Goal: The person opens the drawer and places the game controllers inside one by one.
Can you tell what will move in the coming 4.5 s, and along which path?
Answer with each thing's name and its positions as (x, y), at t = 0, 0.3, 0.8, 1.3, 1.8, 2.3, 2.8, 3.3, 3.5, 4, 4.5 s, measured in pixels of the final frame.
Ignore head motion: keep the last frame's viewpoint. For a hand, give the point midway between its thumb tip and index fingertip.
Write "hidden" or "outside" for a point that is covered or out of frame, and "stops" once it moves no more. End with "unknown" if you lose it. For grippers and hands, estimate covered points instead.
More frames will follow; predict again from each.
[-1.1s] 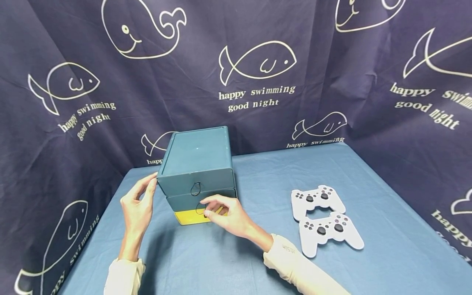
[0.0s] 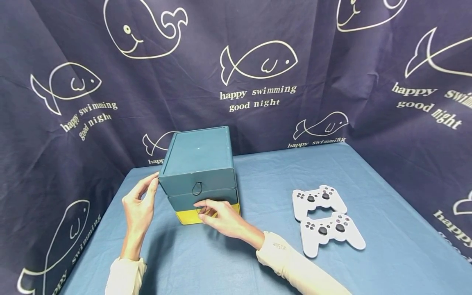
teal drawer: (199, 200) (199, 200) (199, 200) (200, 200) (202, 205) (202, 210) (201, 214) (201, 217) (201, 219) (201, 222) (200, 226)
right hand: (200, 213) (200, 213) (199, 212) (200, 214) (199, 221) (198, 229) (198, 238) (197, 248) (197, 252) (197, 260) (197, 267)

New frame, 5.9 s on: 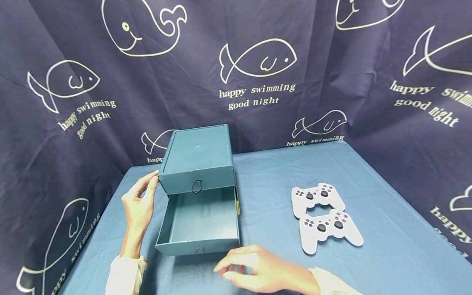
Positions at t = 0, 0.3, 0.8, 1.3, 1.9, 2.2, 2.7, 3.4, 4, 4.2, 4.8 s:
white game controller: (317, 195) (317, 195) (317, 195) (317, 195) (316, 194) (316, 194) (314, 195) (313, 190) (309, 183) (305, 184) (286, 192)
right hand: (226, 275) (259, 237) (324, 185) (339, 185) (335, 194) (333, 196) (333, 197) (334, 192) (331, 186) (326, 187) (310, 193)

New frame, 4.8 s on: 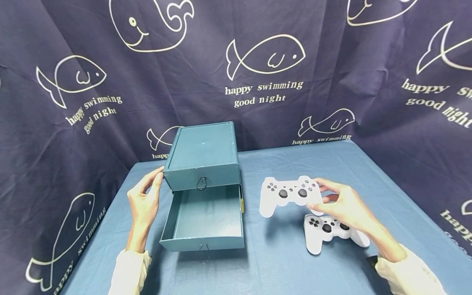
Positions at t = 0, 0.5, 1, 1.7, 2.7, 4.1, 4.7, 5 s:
white game controller: (292, 192) (274, 196) (250, 200) (223, 203) (206, 204) (200, 213) (200, 219) (200, 220)
right hand: (316, 193) (298, 196) (275, 200) (249, 202) (232, 202) (225, 207) (225, 206) (223, 204)

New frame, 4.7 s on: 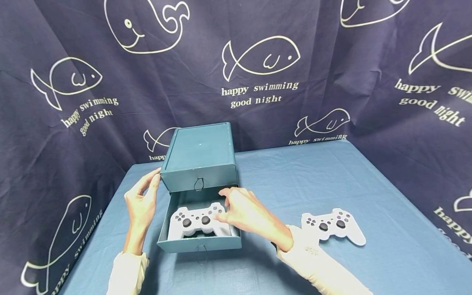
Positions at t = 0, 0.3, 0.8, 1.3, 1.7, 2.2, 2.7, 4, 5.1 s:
teal drawer: (200, 242) (200, 242) (200, 242) (200, 242) (200, 242) (200, 242) (198, 243) (199, 242) (200, 231)
right hand: (222, 206) (220, 204) (224, 220) (212, 258) (207, 263) (202, 264) (198, 265) (197, 263) (199, 248)

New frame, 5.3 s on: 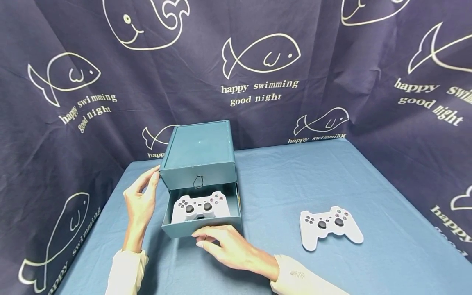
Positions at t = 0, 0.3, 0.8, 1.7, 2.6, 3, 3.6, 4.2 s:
teal drawer: (201, 225) (202, 218) (201, 207) (202, 195) stops
right hand: (199, 241) (199, 234) (199, 223) (200, 209) (201, 205) (202, 205) (211, 204) (217, 208)

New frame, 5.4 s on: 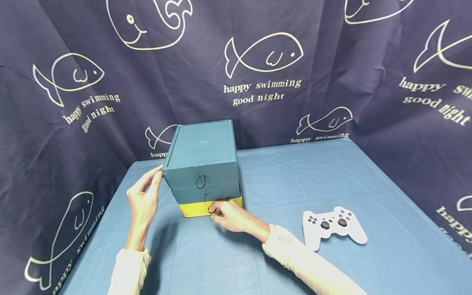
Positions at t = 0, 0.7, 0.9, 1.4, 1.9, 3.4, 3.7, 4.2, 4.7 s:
yellow drawer: (205, 209) (205, 210) (206, 212) (208, 217) (210, 222) (211, 230) stops
right hand: (214, 216) (213, 220) (214, 225) (215, 236) (217, 249) (216, 269) (216, 271) (216, 273) (220, 272)

